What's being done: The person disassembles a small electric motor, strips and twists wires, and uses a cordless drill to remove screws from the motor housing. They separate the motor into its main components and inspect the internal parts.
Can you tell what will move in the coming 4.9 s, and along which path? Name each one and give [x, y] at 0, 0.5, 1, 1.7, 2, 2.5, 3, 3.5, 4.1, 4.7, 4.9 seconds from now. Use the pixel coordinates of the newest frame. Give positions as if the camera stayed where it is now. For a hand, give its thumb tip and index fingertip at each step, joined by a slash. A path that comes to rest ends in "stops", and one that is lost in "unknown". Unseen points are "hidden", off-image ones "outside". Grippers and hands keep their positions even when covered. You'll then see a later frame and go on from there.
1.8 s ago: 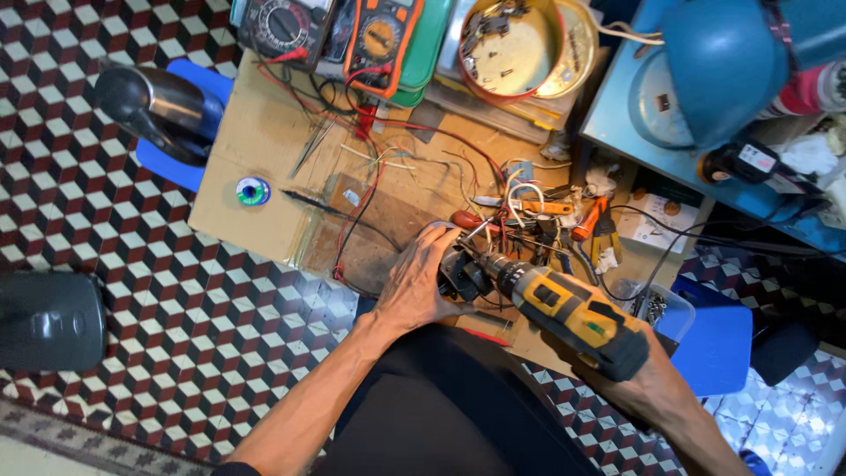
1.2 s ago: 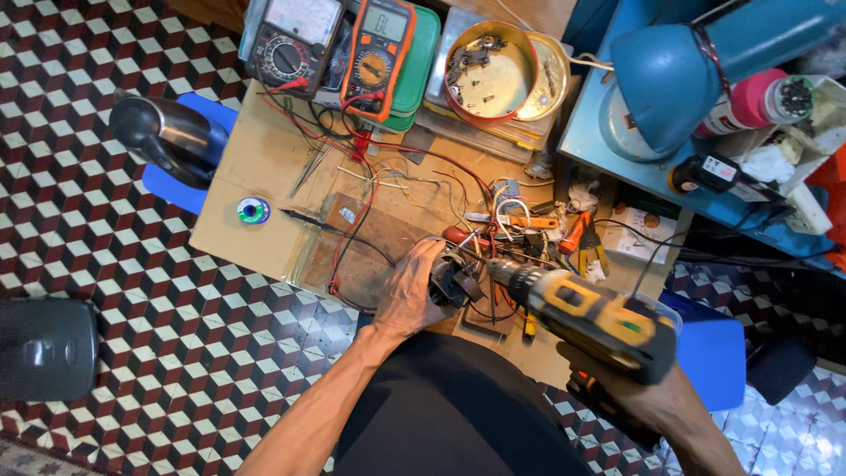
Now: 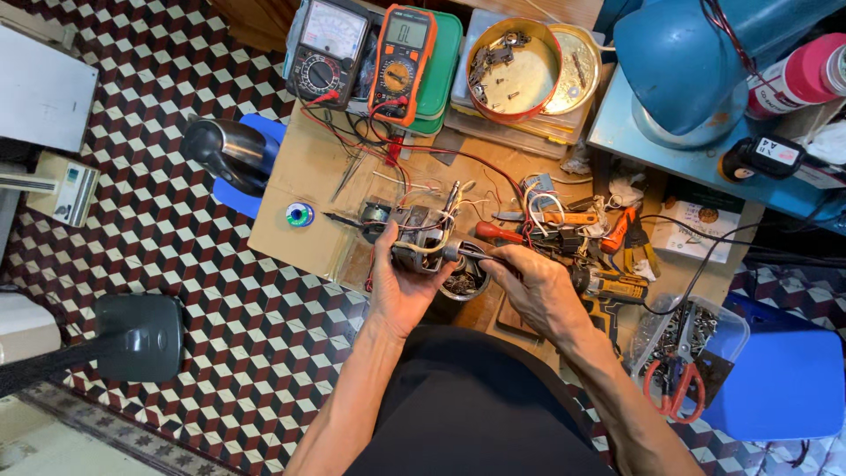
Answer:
small electric motor with wires: [418, 238] [423, 240] [433, 244] [427, 248] [426, 259] [446, 267] [442, 267] [443, 267] [430, 268] stops
left hand: [387, 226]/[417, 221] [395, 228]/[426, 219] [413, 243]/[440, 231] [417, 246]/[432, 238] [418, 256]/[433, 249] [440, 266]/[452, 260] [443, 266]/[455, 260] [446, 266]/[458, 263] [420, 263]/[435, 253] [435, 261]/[444, 262] [437, 261]/[446, 261]
right hand: [484, 267]/[488, 250] [502, 268]/[497, 266] [527, 240]/[517, 285] [507, 256]/[495, 278] [503, 261]/[492, 286] [533, 273]/[517, 296] [527, 274]/[511, 295] [525, 275]/[510, 293] [507, 278]/[507, 299] [523, 270]/[515, 293] [514, 270]/[508, 296]

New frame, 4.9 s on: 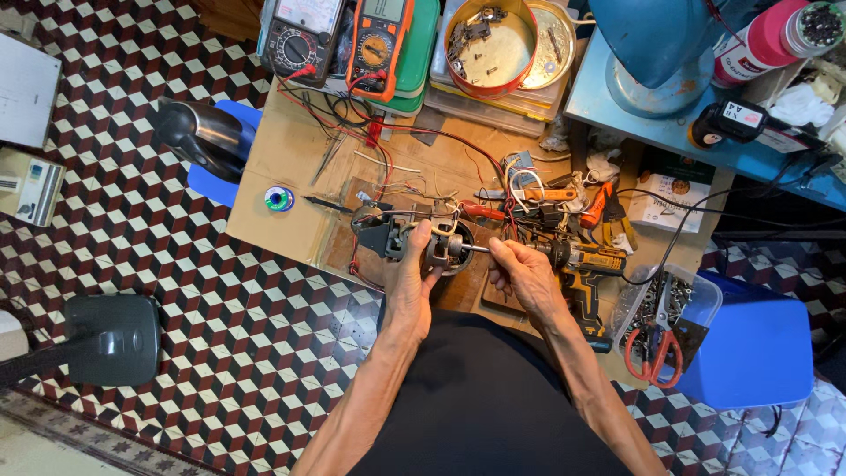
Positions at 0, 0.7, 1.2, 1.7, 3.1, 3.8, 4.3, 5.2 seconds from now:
yellow and black cordless drill: [588, 268] [586, 264] [591, 266] [676, 349] [582, 301] [588, 293] [588, 291] [575, 217]
small electric motor with wires: [416, 241] [431, 247] [440, 248] [444, 252] [464, 269] stops
left hand: [420, 229]/[429, 233] [462, 272]/[415, 229] [447, 284]/[433, 216] [469, 290]/[421, 220] [473, 297]/[453, 228] stops
right hand: [496, 241]/[491, 267] [569, 287]/[604, 281] [572, 297]/[601, 289] [626, 361]/[632, 349] [540, 323]/[556, 335] [545, 315]/[559, 328] [544, 315]/[559, 322] [543, 260]/[554, 253]

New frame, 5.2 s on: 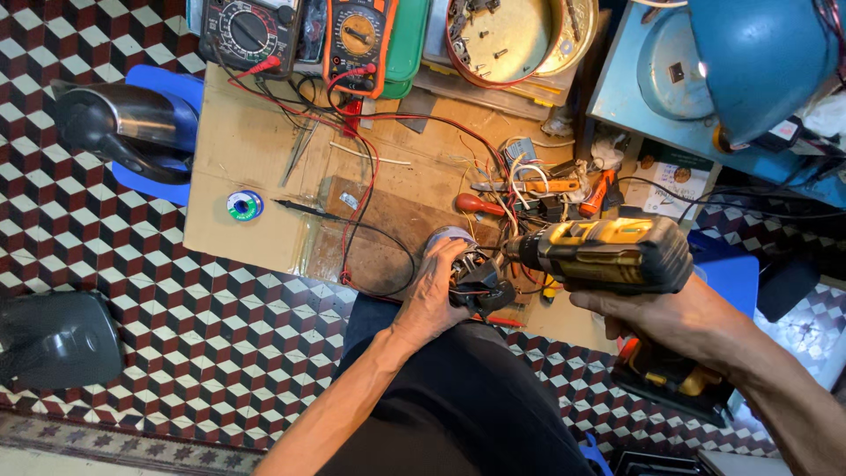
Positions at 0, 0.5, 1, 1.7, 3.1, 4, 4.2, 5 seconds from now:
yellow and black cordless drill: [611, 257] [615, 249] [620, 246] [620, 243] [629, 249] [656, 290] [639, 297] [602, 288]
small electric motor with wires: [478, 283] [480, 282] [480, 282] [480, 282] [480, 280] [469, 277] [463, 274] [463, 270]
left hand: [479, 305]/[465, 243] [480, 307]/[465, 244] [478, 309]/[464, 244] [481, 308]/[467, 244] [478, 307]/[466, 243] [473, 306]/[439, 252] [473, 302]/[434, 258] [470, 296]/[436, 268]
right hand: [573, 297]/[579, 282] [582, 291]/[584, 270] [588, 287]/[585, 270] [583, 285]/[593, 291] [589, 292]/[589, 272] [605, 331]/[601, 303] [590, 337]/[597, 317] [561, 327]/[558, 310]

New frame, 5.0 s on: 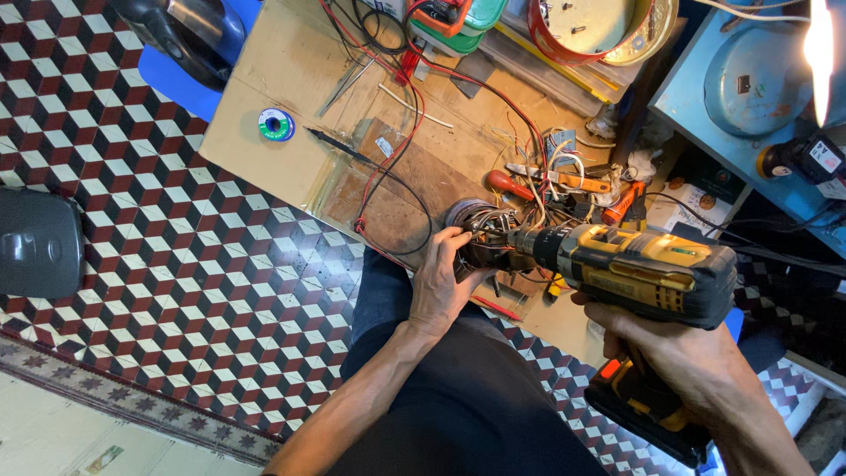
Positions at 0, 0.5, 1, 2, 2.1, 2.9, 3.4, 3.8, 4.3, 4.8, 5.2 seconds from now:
yellow and black cordless drill: [641, 274] [635, 274] [628, 263] [627, 239] [630, 241] [635, 238] [634, 238] [628, 240] [639, 312] [635, 306] [618, 303]
left hand: [490, 271]/[465, 233] [492, 272]/[465, 233] [497, 277]/[468, 210] [488, 273]/[480, 208] [488, 273]/[479, 208] [491, 272]/[480, 207] [493, 272]/[479, 207] [497, 265]/[478, 202] [491, 269]/[473, 204] stops
right hand: [591, 306]/[587, 291] [589, 305]/[582, 293] [589, 299]/[601, 296] [578, 282]/[586, 267] [582, 284]/[585, 266] [582, 284]/[596, 286] [586, 279]/[605, 280] [577, 283]/[592, 276] [596, 346]/[596, 337] [594, 339]/[587, 331] [594, 341]/[601, 327]

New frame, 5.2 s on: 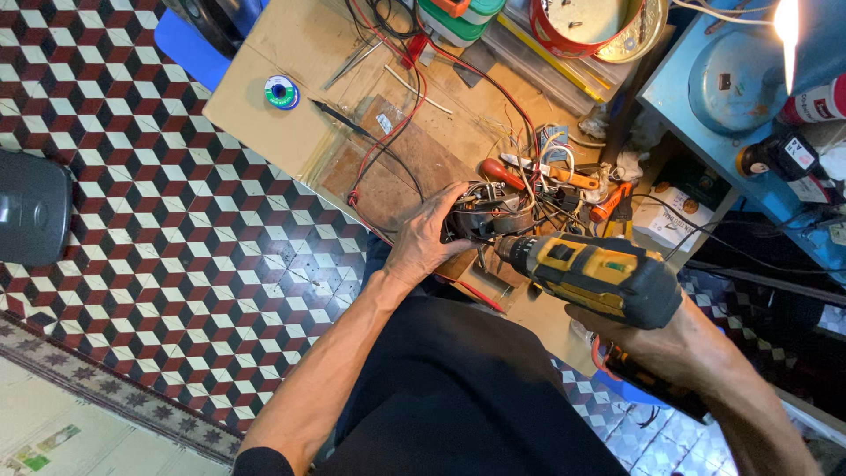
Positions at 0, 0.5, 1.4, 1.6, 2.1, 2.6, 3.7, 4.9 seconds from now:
yellow and black cordless drill: [598, 276] [606, 280] [595, 289] [596, 290] [595, 289] [596, 280] [610, 293] [593, 294]
small electric motor with wires: [486, 216] [492, 215] [492, 219] [492, 217] [492, 218] [488, 217] [485, 218] [474, 228]
right hand: [573, 312]/[581, 301] [572, 312]/[575, 295] [563, 318]/[561, 292] [565, 321]/[561, 297] [561, 313]/[566, 308] [561, 312]/[567, 296] [579, 322]/[579, 304] [572, 328]/[570, 299]

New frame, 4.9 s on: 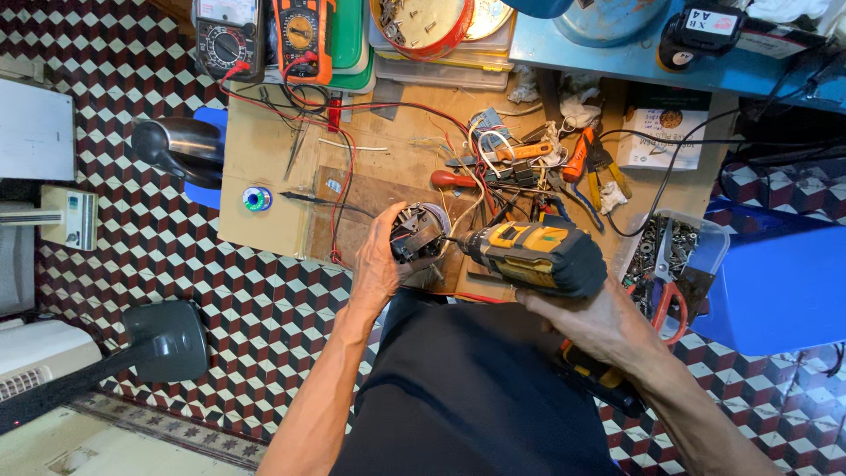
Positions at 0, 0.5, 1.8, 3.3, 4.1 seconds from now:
yellow and black cordless drill: [542, 257] [518, 261] [500, 260] [617, 256] [569, 251]
right hand: [522, 302]/[528, 269] [531, 291]/[519, 263] [510, 286]/[520, 268] [589, 260]/[584, 244] [403, 273]/[455, 200]

